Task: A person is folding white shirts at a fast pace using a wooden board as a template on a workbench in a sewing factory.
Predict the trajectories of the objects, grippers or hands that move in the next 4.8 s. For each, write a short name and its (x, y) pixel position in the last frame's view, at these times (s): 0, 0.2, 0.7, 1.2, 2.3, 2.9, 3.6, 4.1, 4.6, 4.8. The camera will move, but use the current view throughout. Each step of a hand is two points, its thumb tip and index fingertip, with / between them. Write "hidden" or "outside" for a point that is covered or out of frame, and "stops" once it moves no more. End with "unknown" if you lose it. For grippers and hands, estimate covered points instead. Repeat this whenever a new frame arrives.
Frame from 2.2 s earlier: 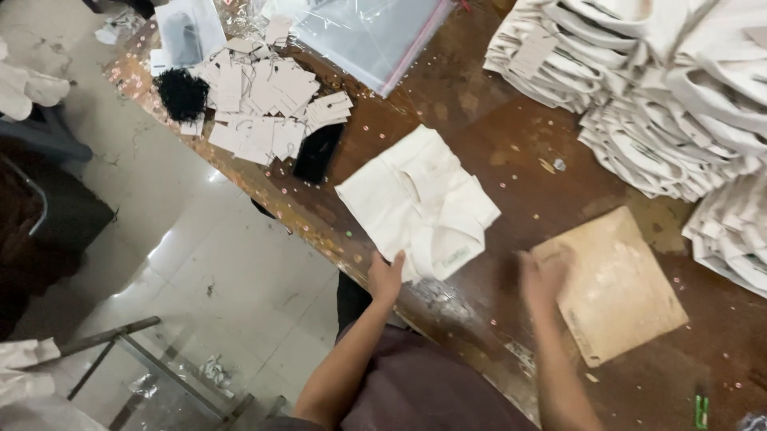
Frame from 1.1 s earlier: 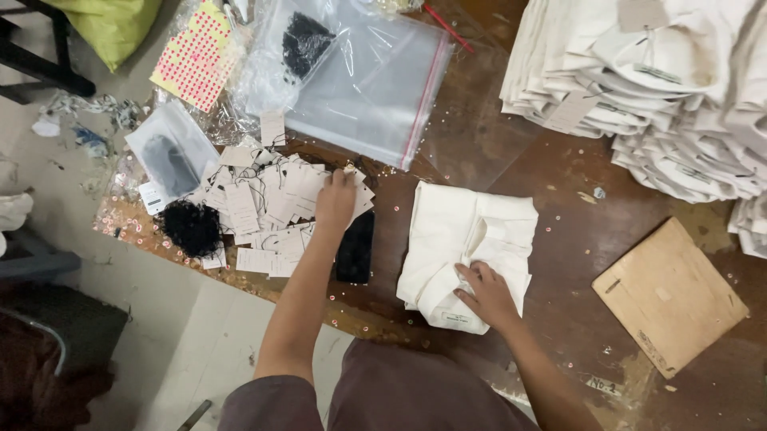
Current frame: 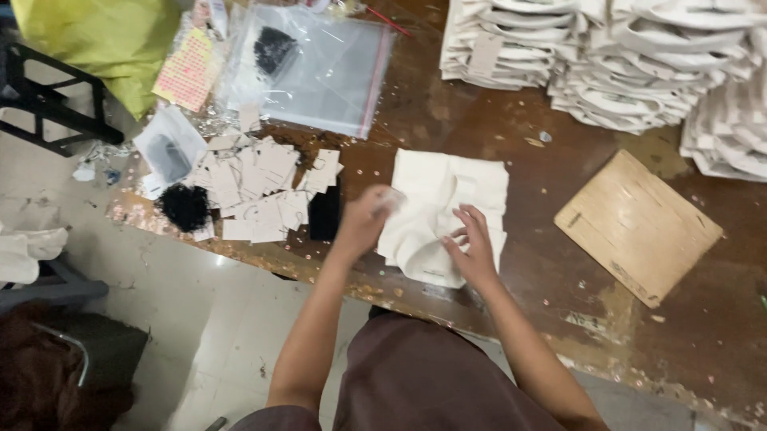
white shirt: (446, 215) (446, 215) (446, 215) (449, 216) (467, 232) stops
paper hang tag with string: (391, 199) (441, 242) (466, 287) (570, 285) hidden hidden (499, 322) stops
left hand: (395, 207)/(394, 195) (433, 250)/(446, 236) (468, 293)/(473, 280) (433, 276)/(438, 265) (476, 271)/(475, 273) (495, 302)/(498, 280) (494, 304)/(503, 286) (497, 298)/(501, 279) stops
right hand: (444, 240)/(455, 214) (460, 258)/(455, 258) (489, 292)/(484, 298) (534, 291)/(533, 295) (492, 318)/(489, 310) (500, 319)/(495, 310) (496, 304)/(489, 299) (496, 299)/(493, 297) stops

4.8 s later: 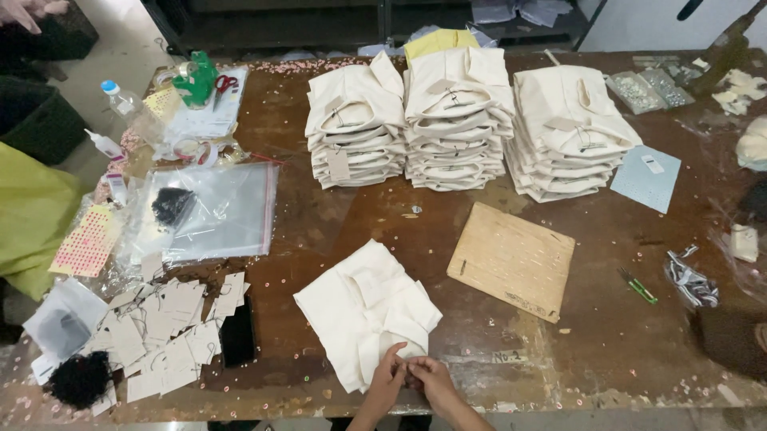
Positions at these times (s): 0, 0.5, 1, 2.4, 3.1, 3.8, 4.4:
white shirt: (367, 314) (366, 312) (363, 319) (451, 86) stops
paper hang tag with string: (413, 385) (412, 381) (451, 68) stops
left hand: (404, 363)/(406, 344) (406, 371)/(406, 356) (347, 360)/(326, 373) (395, 250)/(404, 247) outside outside outside
right hand: (410, 365)/(406, 365) (413, 369)/(414, 365) (395, 316)/(390, 296) (481, 297)/(490, 289) outside outside outside

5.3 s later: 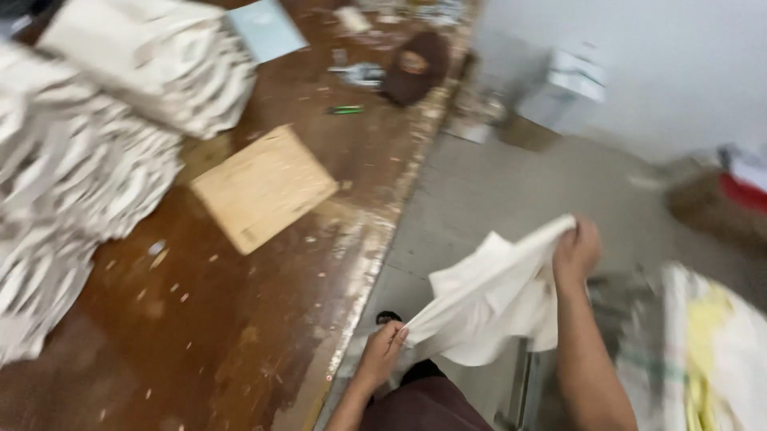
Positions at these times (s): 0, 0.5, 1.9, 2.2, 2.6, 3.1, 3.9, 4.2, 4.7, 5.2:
wooden folding board: (264, 188) (264, 188) (275, 124) (332, 24) (270, 333) (217, 404) (190, 396) stops
white shirt: (491, 293) (286, 236) (253, 242) (252, 266) (252, 266) (252, 266) (277, 278) (259, 270) (240, 271) (219, 290)
left hand: (402, 331)/(405, 339) outside (262, 221)/(243, 207) (208, 330)/(183, 327) outside outside outside outside outside outside
right hand: (570, 235)/(564, 225) (175, 283)/(162, 277) (311, 88)/(313, 88) (367, 3)/outside (291, 282)/(294, 274) (232, 359)/(231, 334) (371, 256)/(372, 244) (326, 255)/(324, 236) (341, 218)/(355, 207) outside/(236, 425)

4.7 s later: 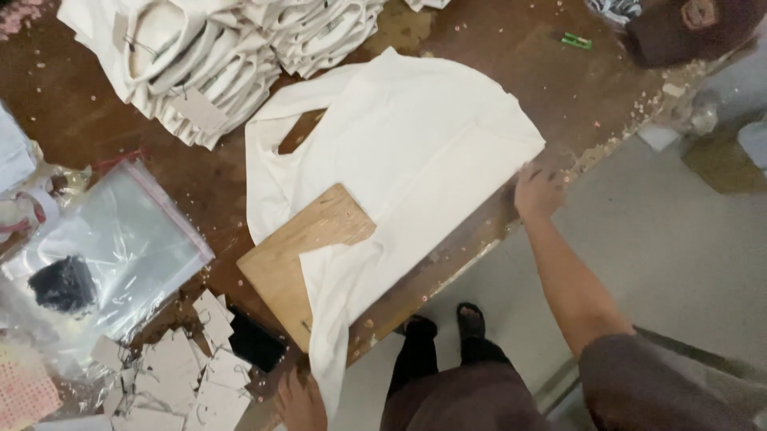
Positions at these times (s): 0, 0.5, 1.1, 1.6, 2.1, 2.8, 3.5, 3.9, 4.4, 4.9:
white shirt: (389, 180) (382, 191) (393, 192) (388, 178) (403, 208) (396, 213) (394, 218) (399, 218) (416, 205) (404, 207)
left hand: (307, 379)/(296, 374) (299, 334)/(330, 322) (341, 300)/(331, 293) (270, 188)/(249, 195) (320, 278)/(302, 264) (328, 286)/(335, 284) (341, 298)/(344, 297) (341, 286)/(324, 281) (479, 188)/(454, 176) (538, 154)/(517, 138)
right hand: (516, 178)/(532, 174) (344, 316)/(350, 314) (488, 156)/(479, 139) (392, 77)/(386, 58) (448, 137)/(448, 127) (420, 341)/(401, 328) (294, 240)/(294, 217) (307, 239)/(294, 219) (508, 91)/(505, 72) (475, 115)/(471, 110)

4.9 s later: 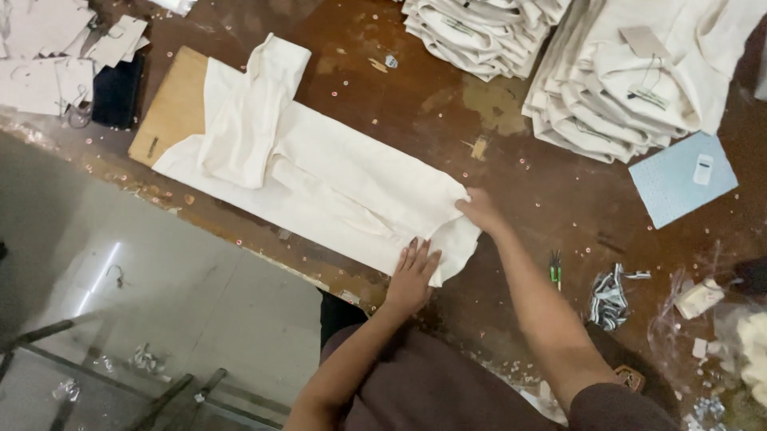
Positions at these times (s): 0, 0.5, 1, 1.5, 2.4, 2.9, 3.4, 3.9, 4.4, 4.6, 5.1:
wooden folding board: (174, 105) (174, 105) (174, 105) (174, 105) (313, 200) (418, 227) (426, 183) stops
white shirt: (324, 174) (291, 173) (248, 142) (204, 127) (225, 157) (229, 150) (201, 115) (180, 81) (175, 80) (175, 80) (216, 100)
paper hang tag with string: hidden hidden hidden hidden hidden hidden hidden (75, 8) (111, 66) (108, 79) (237, 207)
left hand: (430, 278)/(437, 251) (361, 250)/(351, 245) (205, 183)/(227, 184) (131, 152)/(139, 164) (205, 224)/(197, 220) (207, 212)/(205, 214) (133, 137)/(139, 147) (103, 23)/(85, 11) (107, 63)/(117, 61) (91, 72)/(108, 73) (207, 163)/(207, 156)
right hand: (453, 205)/(459, 201) (415, 227)/(404, 213) (228, 137)/(250, 138) (211, 73)/(233, 61) (308, 198)/(315, 202) (453, 252)/(455, 252) (177, 138)/(189, 108) (139, 92)/(163, 73) (156, 101)/(166, 59) (177, 115)/(179, 116) (216, 163)/(226, 160)

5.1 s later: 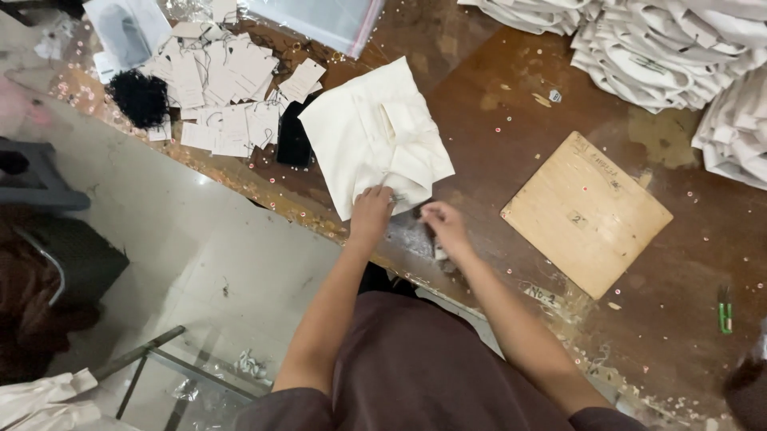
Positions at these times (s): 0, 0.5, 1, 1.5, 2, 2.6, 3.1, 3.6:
paper hang tag with string: (440, 253) (452, 257) (437, 250) (422, 242) (412, 233) (412, 236) (410, 230) hidden
left hand: (390, 205)/(390, 197) (403, 215)/(408, 210) (396, 199)/(398, 198) (388, 187)/(379, 167) (404, 213)/(406, 182) (403, 213)/(406, 183) (411, 206)/(404, 179) (354, 198)/(344, 206)
right hand: (422, 211)/(424, 206) (409, 214)/(406, 215) (410, 231)/(411, 217) (419, 226)/(418, 217) (415, 215)/(416, 207) (415, 213)/(413, 205) (417, 210)/(419, 205) (400, 159)/(404, 131)

